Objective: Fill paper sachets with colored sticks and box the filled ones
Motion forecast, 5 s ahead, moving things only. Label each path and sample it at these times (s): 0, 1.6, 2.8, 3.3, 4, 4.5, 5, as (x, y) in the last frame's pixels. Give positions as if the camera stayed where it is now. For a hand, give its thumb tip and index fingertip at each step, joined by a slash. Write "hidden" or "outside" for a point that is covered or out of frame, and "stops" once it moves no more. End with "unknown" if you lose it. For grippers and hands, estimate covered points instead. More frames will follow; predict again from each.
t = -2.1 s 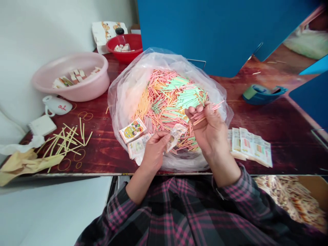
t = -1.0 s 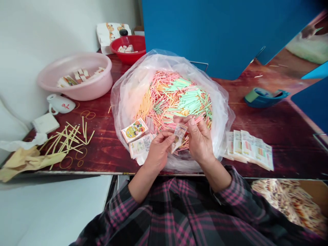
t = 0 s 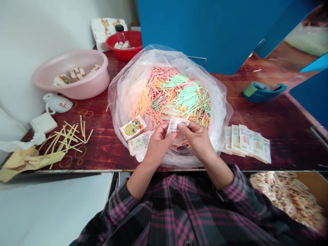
printed paper sachet: hidden (146, 144) (143, 136) (168, 133) (189, 156) (189, 160) (189, 160)
left hand: (178, 133)/(174, 127) (147, 139)/(150, 138) (141, 131)/(142, 137) (165, 124)/(164, 123) (187, 156)/(187, 158) (187, 157)/(186, 159) (186, 154)/(184, 158)
right hand: (178, 125)/(176, 127) (168, 134)/(170, 141) (158, 128)/(156, 120) (175, 126)/(185, 135) (201, 140)/(193, 138) (191, 135)/(191, 136) (188, 121)/(188, 127)

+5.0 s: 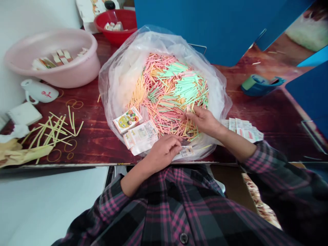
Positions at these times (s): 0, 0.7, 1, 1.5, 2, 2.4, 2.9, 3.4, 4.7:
printed paper sachet: (184, 152) (184, 152) (184, 152) (176, 126) (178, 126) (179, 127) (179, 128) (180, 127) (177, 121)
bunch of green and orange sticks: (190, 115) (191, 116) (187, 114) (182, 119) (207, 104) (213, 98) (201, 106) (201, 103) (180, 114)
left hand: (183, 147)/(181, 151) (187, 148)/(185, 151) (189, 138)/(186, 141) (169, 126)/(169, 128) (173, 124)/(169, 124) (175, 125)/(170, 125) (176, 123)/(172, 124) (177, 124)/(172, 126) (173, 121)/(168, 122)
right hand: (185, 114)/(185, 119) (186, 110)/(187, 113) (184, 110)/(183, 107) (175, 121)/(173, 124) (213, 91)/(207, 96) (219, 89)/(211, 93) (204, 102)/(195, 104) (207, 93)/(200, 96) (175, 121)/(178, 107)

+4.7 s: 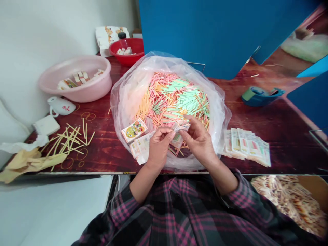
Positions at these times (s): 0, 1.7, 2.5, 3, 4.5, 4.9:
printed paper sachet: hidden (153, 146) (176, 135) (182, 139) (196, 149) (176, 132)
left hand: (176, 132)/(172, 133) (150, 141)/(149, 143) (173, 132)/(169, 122) (177, 137)/(176, 138) (190, 145)/(188, 150) (171, 132)/(170, 133)
right hand: (178, 132)/(181, 119) (232, 131)/(227, 124) (180, 133)/(179, 131) (184, 132)/(190, 142) unknown

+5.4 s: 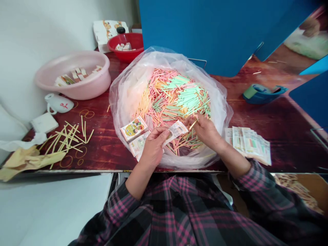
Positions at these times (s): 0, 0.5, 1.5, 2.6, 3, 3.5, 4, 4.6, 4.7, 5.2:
printed paper sachet: (175, 131) (175, 127) (178, 131) (177, 131) (178, 130) (176, 129) (174, 134) (177, 128) (179, 127) (185, 132)
bunch of yellow, green and pink sticks: (192, 124) (189, 124) (209, 108) (195, 117) (195, 119) (188, 120) hidden hidden hidden hidden
left hand: (170, 130)/(166, 131) (171, 127)/(167, 130) (175, 129)/(170, 132) (173, 127)/(169, 131) (176, 130)/(172, 128) (176, 130)/(171, 124) (174, 128)/(170, 126) (178, 132)/(173, 125) (178, 132)/(173, 126) (182, 136)/(180, 140)
right hand: (188, 118)/(186, 124) (186, 116)/(183, 119) (206, 104)/(198, 105) (192, 116)/(186, 117) (187, 118)/(182, 120) (181, 118)/(177, 116) (181, 121)/(173, 115) (180, 123)/(184, 110) (179, 126)/(180, 121) (181, 130)/(181, 134)

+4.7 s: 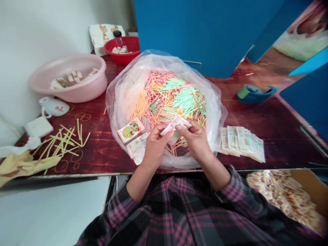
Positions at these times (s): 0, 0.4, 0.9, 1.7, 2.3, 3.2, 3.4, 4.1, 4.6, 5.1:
printed paper sachet: (175, 128) (181, 133) (244, 133) (237, 137) stops
printed paper sachet: hidden hidden hidden (150, 146) (164, 138) (153, 134) (155, 134) (148, 136) stops
left hand: (174, 133)/(169, 127) (178, 137)/(177, 141) (150, 141)/(151, 140) (146, 141)/(147, 145) (165, 142)/(155, 127) (146, 135)/(148, 138) (150, 134)/(149, 138) (144, 132)/(146, 134) stops
right hand: (175, 126)/(176, 122) (177, 131)/(177, 134) (245, 129)/(244, 122) (160, 141)/(154, 142) (172, 136)/(177, 148) (179, 134)/(177, 135) (177, 144)/(168, 143) (168, 137)/(171, 136) (163, 142)/(168, 136) (164, 135)/(165, 135)

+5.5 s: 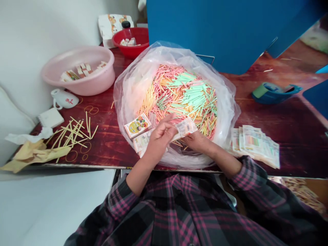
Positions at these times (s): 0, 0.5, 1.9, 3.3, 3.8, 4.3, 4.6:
printed paper sachet: (184, 128) (170, 126) (177, 131) stops
bunch of pink and orange sticks: (181, 141) (179, 132) (202, 109) (202, 116) (199, 117) (186, 120) (180, 121)
left hand: (176, 128)/(175, 135) (165, 125)/(164, 128) (174, 129)/(169, 128) (173, 123)/(173, 123) (173, 123)/(173, 122) (171, 122)/(171, 124) (171, 120)/(172, 122)
right hand: (175, 134)/(173, 136) (177, 127)/(174, 129) (200, 107)/(195, 108) (204, 110)/(199, 113) (199, 110)/(196, 114) (180, 117)/(177, 114) (179, 122)/(177, 115)

